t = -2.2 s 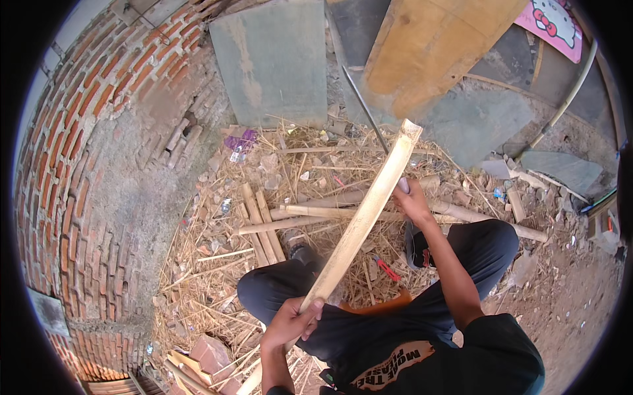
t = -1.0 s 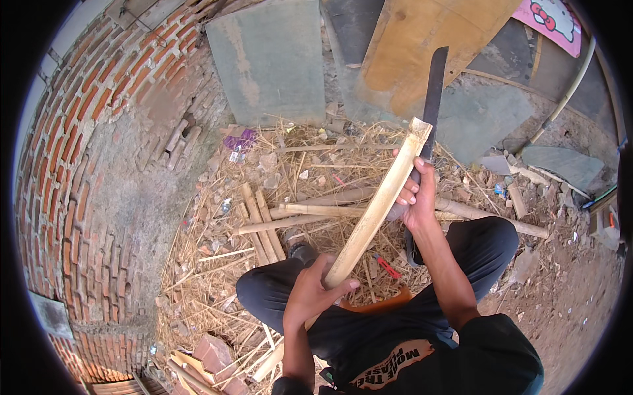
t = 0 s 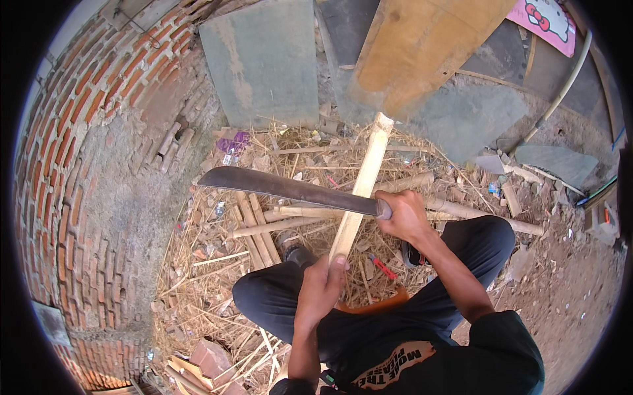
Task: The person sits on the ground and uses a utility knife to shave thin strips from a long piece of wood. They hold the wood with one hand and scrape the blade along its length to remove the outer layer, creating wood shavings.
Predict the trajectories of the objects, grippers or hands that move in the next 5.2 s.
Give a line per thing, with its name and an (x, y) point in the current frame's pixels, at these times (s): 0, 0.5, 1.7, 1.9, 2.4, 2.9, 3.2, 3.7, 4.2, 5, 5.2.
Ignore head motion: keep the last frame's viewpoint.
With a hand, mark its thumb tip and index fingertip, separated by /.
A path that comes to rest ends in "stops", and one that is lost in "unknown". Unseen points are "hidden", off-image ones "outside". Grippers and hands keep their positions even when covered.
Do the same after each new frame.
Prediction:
long split bamboo slat: (339, 252) (337, 250) (331, 271) (330, 270) (332, 253) (335, 273) (331, 266) (330, 267) (336, 268) (325, 277) (325, 269)
machete: (297, 190) (288, 199) (316, 139) (314, 148) (280, 219) (323, 145) (299, 188) (364, 126) (301, 192) (320, 155) (293, 209)
left hand: (343, 258)/(344, 268) (339, 259)/(340, 273) (331, 281)/(332, 288) (331, 281)/(332, 288) (333, 265)/(329, 269) (335, 282)/(331, 286) (333, 275)/(329, 278) (329, 283)/(333, 285) (336, 279)/(335, 279) (325, 288)/(322, 285) (322, 278)/(326, 282)
right hand: (383, 215)/(376, 200) (376, 213)/(370, 196) (378, 183)/(373, 174) (377, 192)/(373, 180) (367, 231)/(357, 211) (384, 183)/(381, 174) (374, 207)/(368, 196) (391, 181)/(395, 181) (382, 215)/(376, 197) (382, 194)/(380, 184) (374, 218)/(366, 203)

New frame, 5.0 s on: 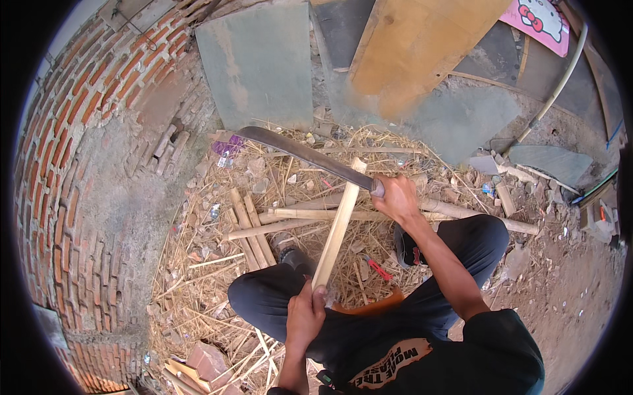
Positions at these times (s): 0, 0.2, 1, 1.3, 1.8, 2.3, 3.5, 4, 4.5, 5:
long split bamboo slat: (320, 278) (320, 270) (304, 275) (316, 282) (311, 286) (307, 282) (277, 272) (223, 304) (255, 317) (265, 326)
machete: (316, 158) (289, 212) (363, 124) (394, 131) (391, 141) (393, 147) (367, 153) (373, 219) (378, 226) (375, 242)
left hand: (320, 290)/(318, 287) (317, 279)/(321, 284) (303, 286)/(311, 294) (308, 299)/(316, 307) (304, 299)/(312, 305) (303, 291)/(303, 274) (281, 276)/(274, 286) (305, 259)/(291, 269) (336, 270)/(327, 276) (334, 271)/(327, 275)
right hand: (378, 197)/(375, 187) (369, 221)/(362, 206) (361, 202)/(360, 206) (371, 185)/(364, 183) (370, 184)/(371, 189) (373, 180)/(371, 181) (394, 209)/(388, 227) (373, 251)/(376, 256) (379, 257)/(381, 264) (375, 263)/(383, 273)

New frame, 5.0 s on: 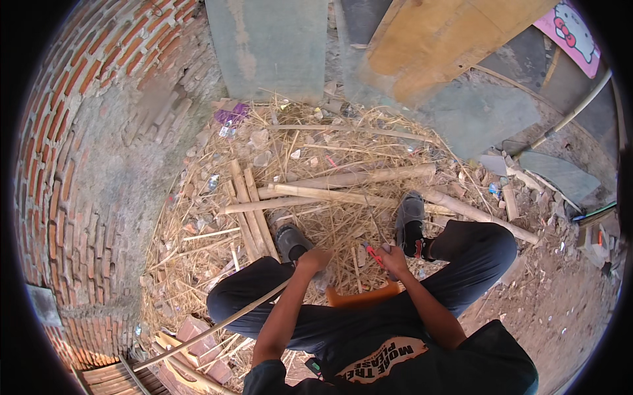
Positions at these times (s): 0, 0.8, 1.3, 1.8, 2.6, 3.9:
long split bamboo slat: (257, 303) (270, 313) (271, 316) (274, 317) (275, 316) (282, 319)
machete: (377, 227) (368, 234) (366, 226) (370, 243) (365, 239) (358, 212)
left hand: (331, 252)/(324, 255) (327, 260)/(325, 262) (332, 262)/(328, 265) (335, 258)/(325, 267) (329, 255)/(322, 268) (335, 261)/(328, 268)
right hand: (374, 248)/(381, 259) (380, 261)/(384, 267) (378, 257)/(382, 262) (378, 263)/(386, 267) (377, 259)/(383, 263) (361, 243)/(365, 241)

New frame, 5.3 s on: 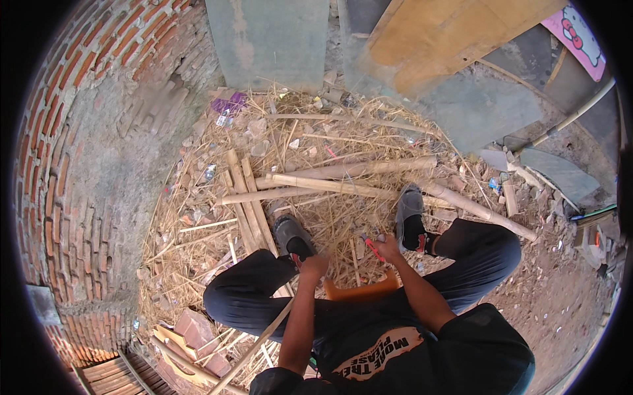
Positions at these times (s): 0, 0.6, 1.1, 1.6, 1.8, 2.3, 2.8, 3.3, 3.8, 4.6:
long split bamboo slat: (283, 314) (287, 315) (289, 315) (290, 316) (290, 316) (290, 316) (289, 318) (291, 316) (289, 316) (301, 269)
machete: (370, 223) (355, 229) (356, 232) (354, 234) (358, 230) (347, 229) (328, 216) (345, 231) (346, 229) (285, 217)
left hand: (328, 257)/(322, 265) (322, 254)/(317, 266) (324, 255)/(318, 267) (328, 257)/(317, 267) (323, 254)/(317, 266) (329, 257)/(318, 266) (324, 255)/(317, 267) (325, 256)/(319, 269) (325, 254)/(317, 268) (308, 261)/(302, 275)
right hand: (370, 241)/(374, 246) (360, 246)/(367, 250) (365, 251)/(370, 254) (361, 256)/(367, 253) (359, 250)/(362, 248) (367, 255)/(370, 256) (347, 249)/(353, 248) (359, 257)/(364, 252) (366, 250)/(373, 247) (342, 227)/(340, 218)

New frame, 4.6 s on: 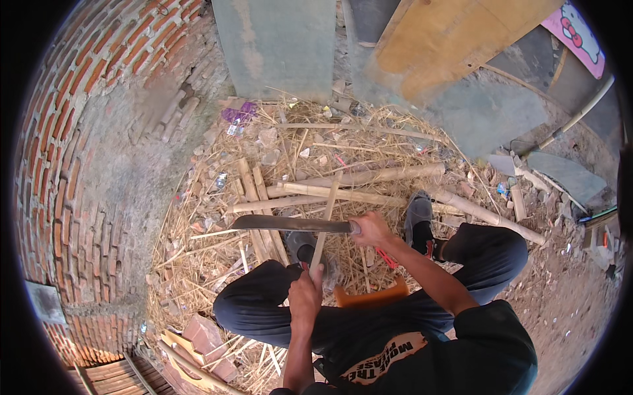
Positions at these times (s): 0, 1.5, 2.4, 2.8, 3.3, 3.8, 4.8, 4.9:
long split bamboo slat: (313, 275) (316, 267) (308, 294) (309, 268) (311, 256) (310, 251) (320, 253) (319, 254)
machete: (297, 224) (298, 211) (357, 104) (402, 109) (363, 199) (349, 229) (350, 247) (350, 247)
red utility knife: (385, 257) (385, 257) (385, 257) (385, 257) (385, 257) (385, 257) (373, 246) (378, 249)
left hand: (320, 267)/(314, 281) (320, 275)/(308, 278) (313, 296)/(308, 302) (300, 283)/(305, 309) (295, 279)/(311, 304) (292, 274)/(305, 301) (314, 279)/(314, 288) (311, 281)/(313, 287)
right hand: (353, 234)/(352, 225) (362, 203)/(359, 192) (388, 150)/(391, 151) (406, 171)/(411, 177) (367, 229)/(371, 232) (360, 265)/(368, 260) (380, 257)/(375, 240) (384, 254)/(376, 237)

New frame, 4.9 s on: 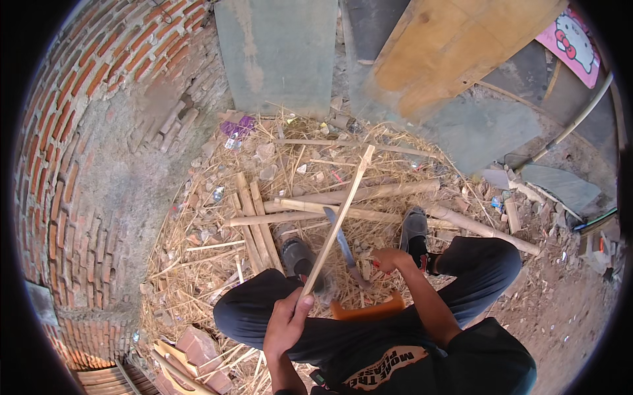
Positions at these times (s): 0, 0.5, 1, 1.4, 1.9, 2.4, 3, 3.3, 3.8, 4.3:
long split bamboo slat: (318, 269) (305, 266) (323, 274) (322, 274) (308, 271) (301, 256) (350, 261) (359, 254) (351, 228) (358, 180)
red utility knife: (376, 264) (425, 198) (442, 158) (427, 160) (440, 138) (439, 155) (463, 151) (502, 129) (511, 107) (403, 295)
left hand: (310, 295)/(311, 301) (315, 295)/(302, 298) (332, 299)/(312, 306) (334, 300)/(316, 301) (317, 294)/(307, 294) (298, 280)/(313, 277) (323, 307)/(271, 247) (260, 345)/(206, 295) (288, 313)/(276, 306) (327, 287)/(330, 293)
right hand: (380, 269)/(372, 252) (430, 215)/(418, 194) (387, 167)/(390, 156) (383, 165)/(385, 158) (408, 145)/(404, 133) (400, 158)/(382, 142) (443, 137)/(415, 135) (503, 113)/(484, 107) (518, 98)/(494, 89) (390, 261)/(384, 240)

